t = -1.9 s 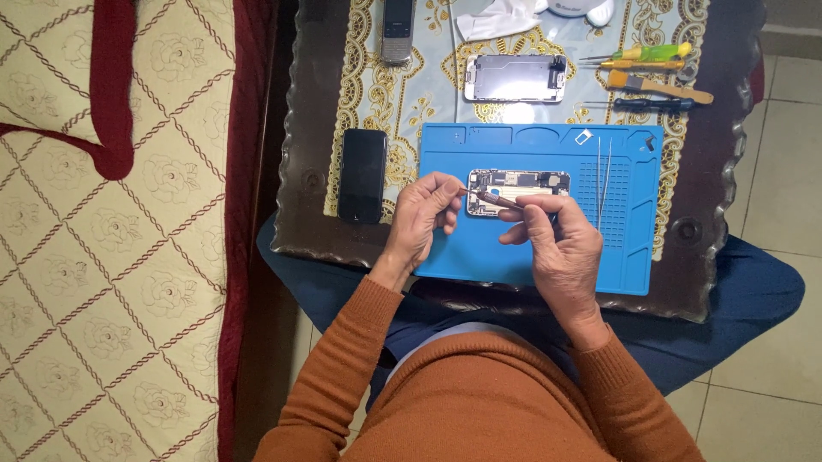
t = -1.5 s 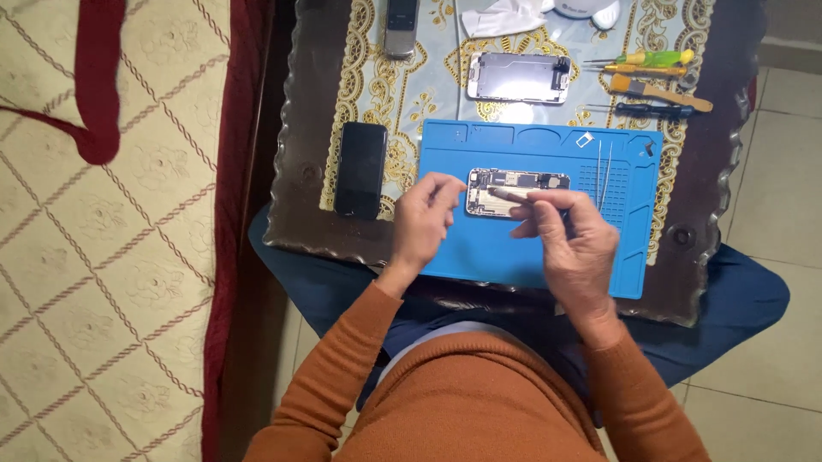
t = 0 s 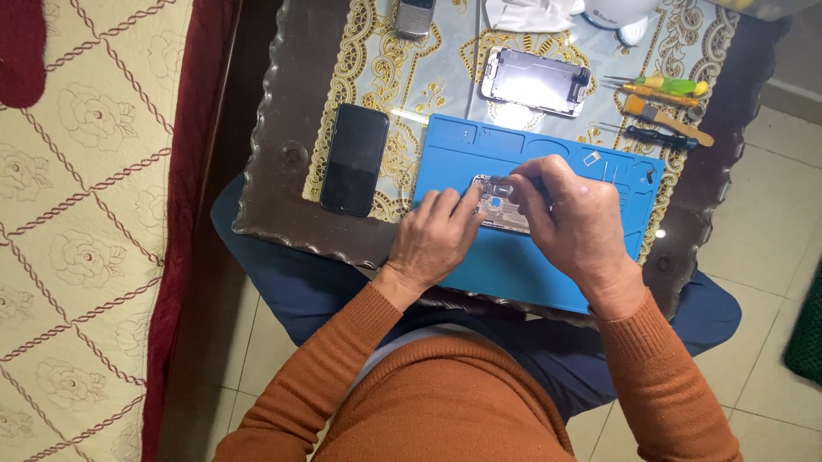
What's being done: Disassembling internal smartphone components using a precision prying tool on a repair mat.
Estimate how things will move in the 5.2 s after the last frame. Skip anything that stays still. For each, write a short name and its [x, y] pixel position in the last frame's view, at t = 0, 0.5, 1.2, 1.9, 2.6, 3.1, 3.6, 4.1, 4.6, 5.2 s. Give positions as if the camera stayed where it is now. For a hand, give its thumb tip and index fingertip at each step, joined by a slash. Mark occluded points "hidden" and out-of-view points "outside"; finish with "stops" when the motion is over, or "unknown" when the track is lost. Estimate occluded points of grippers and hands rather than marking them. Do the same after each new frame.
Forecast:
dark precision screwdriver: [521, 189] [520, 188] [494, 183] [494, 177] [495, 176] [497, 173] [504, 173] [515, 180] [529, 188] [539, 209]
left hand: [481, 210]/[477, 185] [482, 210]/[478, 186] [483, 208]/[478, 184] [483, 210]/[478, 184] [483, 208]/[479, 184] [482, 207]/[479, 183] [482, 207]/[478, 180] [482, 208]/[478, 179] [458, 187]/[457, 189] [457, 191]/[459, 200]
right hand: [517, 176]/[518, 178] [512, 177]/[516, 179] [508, 159]/[524, 176] [509, 166]/[519, 169] [499, 170]/[516, 161] [498, 168]/[508, 156] [514, 158]/[533, 169] [531, 165]/[549, 180] [545, 174]/[553, 195] [557, 205]/[553, 215]

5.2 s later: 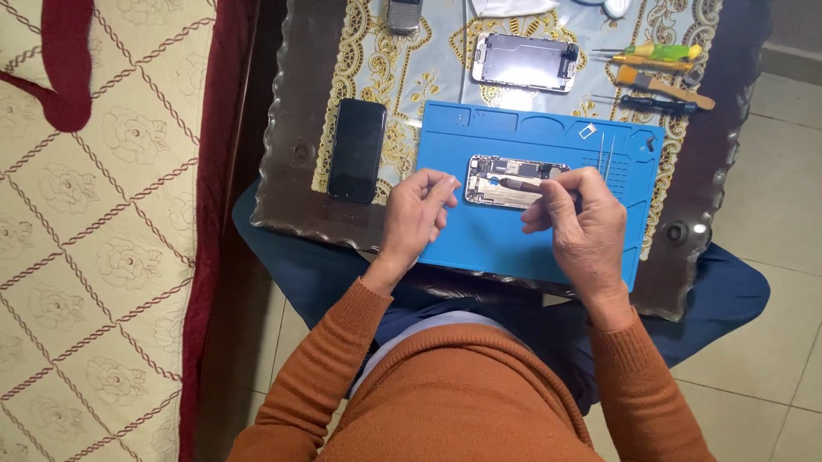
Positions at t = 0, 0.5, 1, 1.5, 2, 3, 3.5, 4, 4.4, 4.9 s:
dark precision screwdriver: [528, 187] [515, 194] [510, 196] [509, 197] [508, 198] [510, 198] [509, 198] [521, 191] [516, 174] [499, 166]
left hand: [451, 178]/[456, 188] [454, 180]/[464, 186] [454, 179]/[465, 190] [460, 185]/[464, 192] [458, 185]/[463, 192] [457, 181]/[465, 194] [456, 181]/[466, 193] [452, 179]/[460, 185] [464, 149]/[463, 146] [472, 155]/[466, 155]
right hand: [544, 181]/[543, 193] [540, 192]/[535, 191] [535, 196]/[529, 195] [529, 195]/[524, 197] [527, 197]/[522, 199] [529, 197]/[525, 199] [528, 197]/[524, 200] [536, 190]/[534, 189] [519, 173]/[521, 171] [505, 167]/[505, 165]

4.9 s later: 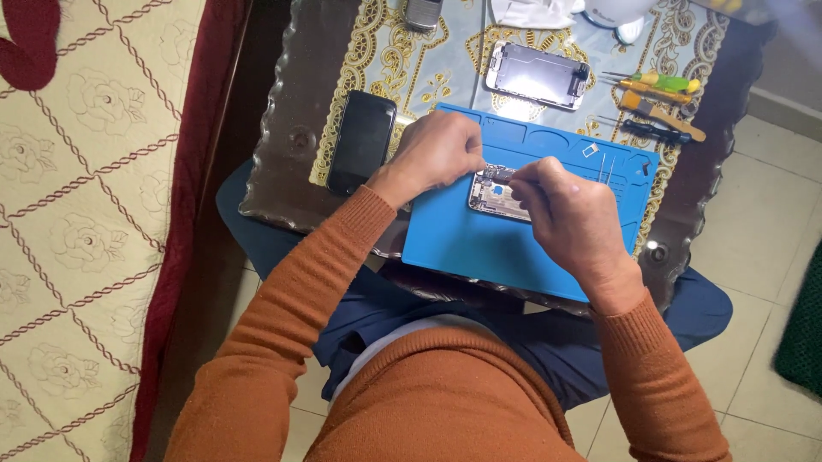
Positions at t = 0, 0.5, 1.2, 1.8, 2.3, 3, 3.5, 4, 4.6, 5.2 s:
dark precision screwdriver: [514, 181] [510, 178] [513, 180] [510, 179] [509, 181] [501, 174] [489, 174] [495, 169] [494, 170] [527, 188]
right hand: [519, 183]/[520, 181] [513, 183]/[516, 181] [515, 183]/[519, 183] [518, 185]/[520, 182] [516, 185]/[517, 181] [518, 167]/[529, 180] [510, 169]/[518, 171] [505, 163]/[524, 167] [509, 169]/[526, 176] [542, 187]/[552, 190]

